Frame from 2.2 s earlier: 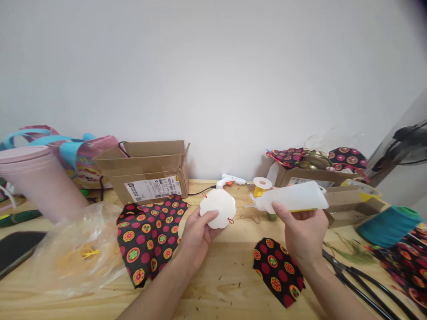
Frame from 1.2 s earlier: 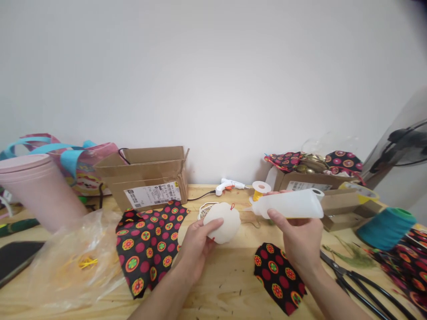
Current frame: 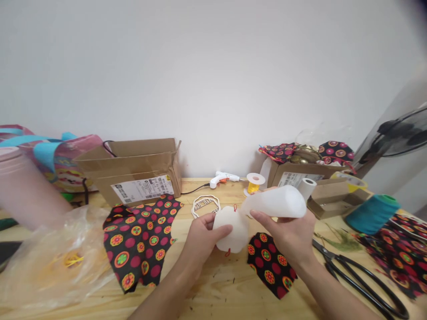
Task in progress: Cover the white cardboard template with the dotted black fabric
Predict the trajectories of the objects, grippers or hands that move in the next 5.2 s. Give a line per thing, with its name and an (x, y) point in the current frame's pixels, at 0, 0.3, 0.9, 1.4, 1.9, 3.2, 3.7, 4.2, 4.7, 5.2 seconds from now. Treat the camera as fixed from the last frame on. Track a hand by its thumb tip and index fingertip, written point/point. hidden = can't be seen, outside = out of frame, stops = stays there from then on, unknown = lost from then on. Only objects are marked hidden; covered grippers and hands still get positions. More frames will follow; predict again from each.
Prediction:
white cardboard template: (231, 229) (231, 230) (229, 227) (226, 223) (224, 220) (220, 218) (221, 219) (218, 217) (217, 214) (216, 214)
glue bottle with yellow label: (275, 203) (274, 203) (277, 200) (275, 201) (276, 199) (269, 202) (273, 200) (271, 201) (269, 206) (264, 209)
left hand: (235, 224)/(232, 218) (235, 224)/(232, 218) (232, 222)/(229, 216) (229, 217)/(226, 211) (226, 216)/(223, 208) (223, 213)/(221, 205) (222, 214)/(221, 205) (220, 212)/(220, 205) (219, 211)/(217, 203) (219, 211)/(216, 202)
right hand: (253, 208)/(261, 199) (253, 208)/(260, 199) (254, 207)/(261, 199) (253, 208)/(261, 202) (254, 208)/(262, 200) (249, 215)/(257, 205) (253, 212)/(261, 202) (251, 214)/(260, 206) (245, 221)/(252, 209) (244, 223)/(250, 211)

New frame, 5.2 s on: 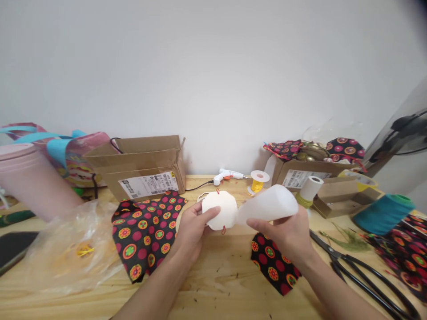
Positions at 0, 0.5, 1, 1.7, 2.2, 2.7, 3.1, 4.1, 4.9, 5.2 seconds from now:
white cardboard template: (220, 210) (220, 210) (221, 211) (219, 212) (223, 218) (229, 230) (227, 256) (222, 265) stops
glue bottle with yellow label: (268, 205) (263, 209) (262, 213) (295, 180) (282, 192) (278, 195) (282, 189) stops
small dotted black fabric piece: (274, 262) (274, 262) (274, 262) (274, 262) (274, 262) (274, 262) (274, 262) (268, 250) outside (237, 316)
left hand: (222, 207)/(219, 199) (223, 207)/(220, 200) (225, 207)/(222, 199) (222, 207)/(218, 200) (226, 211)/(222, 203) (233, 223)/(227, 207) (230, 254)/(230, 213) (221, 261)/(225, 237) outside unknown
right hand: (248, 219)/(254, 208) (246, 220)/(254, 209) (239, 228)/(245, 212) (278, 185)/(288, 160) (282, 184)/(284, 192) (276, 193)/(265, 194) (259, 255)/(233, 225) (281, 249)/(284, 254) outside/(247, 277) (243, 302)/(244, 295)

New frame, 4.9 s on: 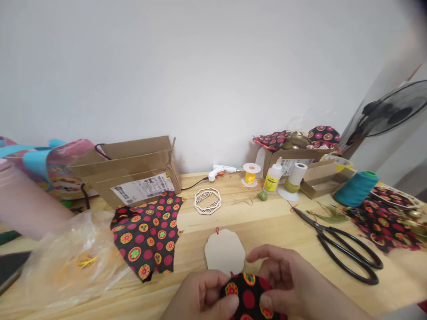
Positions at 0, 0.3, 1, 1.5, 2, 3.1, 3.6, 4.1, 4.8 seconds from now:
small dotted black fabric piece: (249, 300) (242, 290) (225, 254) (226, 254) (226, 253) (223, 256) (220, 255) (222, 253) (227, 254)
right hand: (258, 299)/(247, 258) (247, 279)/(247, 273) (230, 237)/(231, 231) (230, 236)/(232, 231) (230, 234)/(232, 230) (243, 287)/(223, 238) outside/(216, 266) (241, 305)/(214, 281) (234, 280)/(220, 238)

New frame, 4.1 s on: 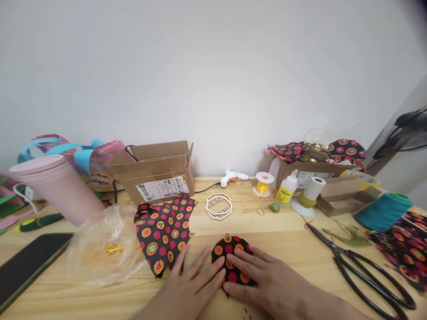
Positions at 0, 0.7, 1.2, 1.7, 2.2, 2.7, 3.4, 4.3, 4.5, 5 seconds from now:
small dotted black fabric piece: (233, 261) (238, 265) (239, 261) (239, 260) (233, 260) (229, 258) (241, 225) (234, 229) (231, 232) (234, 233)
left hand: (202, 299)/(228, 273) (225, 272)/(236, 254) (222, 262)/(236, 251) (224, 260)/(238, 248) (221, 269)/(223, 240) unknown
right hand: (250, 317)/(225, 288) (244, 291)/(231, 245) (245, 278)/(235, 242) (245, 283)/(236, 241) (246, 262)/(241, 233) (239, 248)/(241, 224) (242, 202)/(242, 203) (236, 213)/(230, 207) (233, 216)/(229, 209) (236, 218)/(232, 211)

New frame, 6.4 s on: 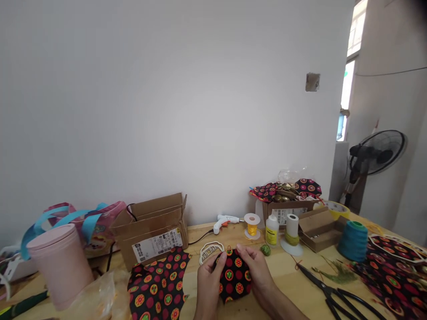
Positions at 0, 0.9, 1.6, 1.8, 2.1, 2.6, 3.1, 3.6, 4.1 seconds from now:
small dotted black fabric piece: (234, 276) (231, 274) (232, 279) (233, 280) (237, 283) (235, 278) (234, 275) (241, 265) (238, 269)
left hand: (228, 252)/(230, 247) (233, 248)/(233, 251) (229, 255)/(229, 257) (230, 257)/(228, 255) (233, 261)/(230, 259) (227, 256)/(229, 254) (227, 257)/(230, 251) (238, 273)/(237, 258) (236, 264)/(236, 257)
right hand: (236, 246)/(234, 255) (231, 250)/(230, 251) (230, 254)/(227, 255) (232, 252)/(227, 255) (234, 252)/(231, 261) (234, 251)/(230, 256) (237, 247)/(231, 252) (245, 241)/(240, 247) (236, 249)/(238, 251)

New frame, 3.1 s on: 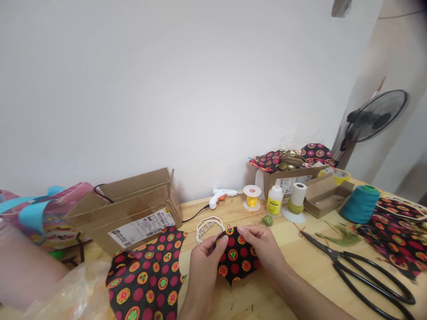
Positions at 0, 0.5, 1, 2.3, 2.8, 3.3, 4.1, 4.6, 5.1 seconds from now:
white cardboard template: hidden hidden hidden hidden hidden hidden hidden (217, 232) (229, 244)
small dotted black fabric piece: (236, 255) (243, 243) (240, 249) (226, 237) (227, 228) (230, 226) (225, 234) (232, 247) (240, 260)
left hand: (227, 237)/(229, 229) (241, 253)/(238, 235) (238, 244)/(237, 235) (222, 234)/(224, 225) (229, 236)/(224, 227) (231, 238)/(225, 226) (208, 227)/(217, 225) (219, 231)/(213, 217) (225, 235)/(228, 225)
right hand: (239, 226)/(231, 230) (247, 218)/(240, 224) (238, 229)/(239, 229) (235, 245)/(229, 225) (233, 241)/(231, 225) (237, 234)/(235, 221) (231, 240)/(227, 234) (246, 245)/(228, 227) (236, 233)/(236, 235)

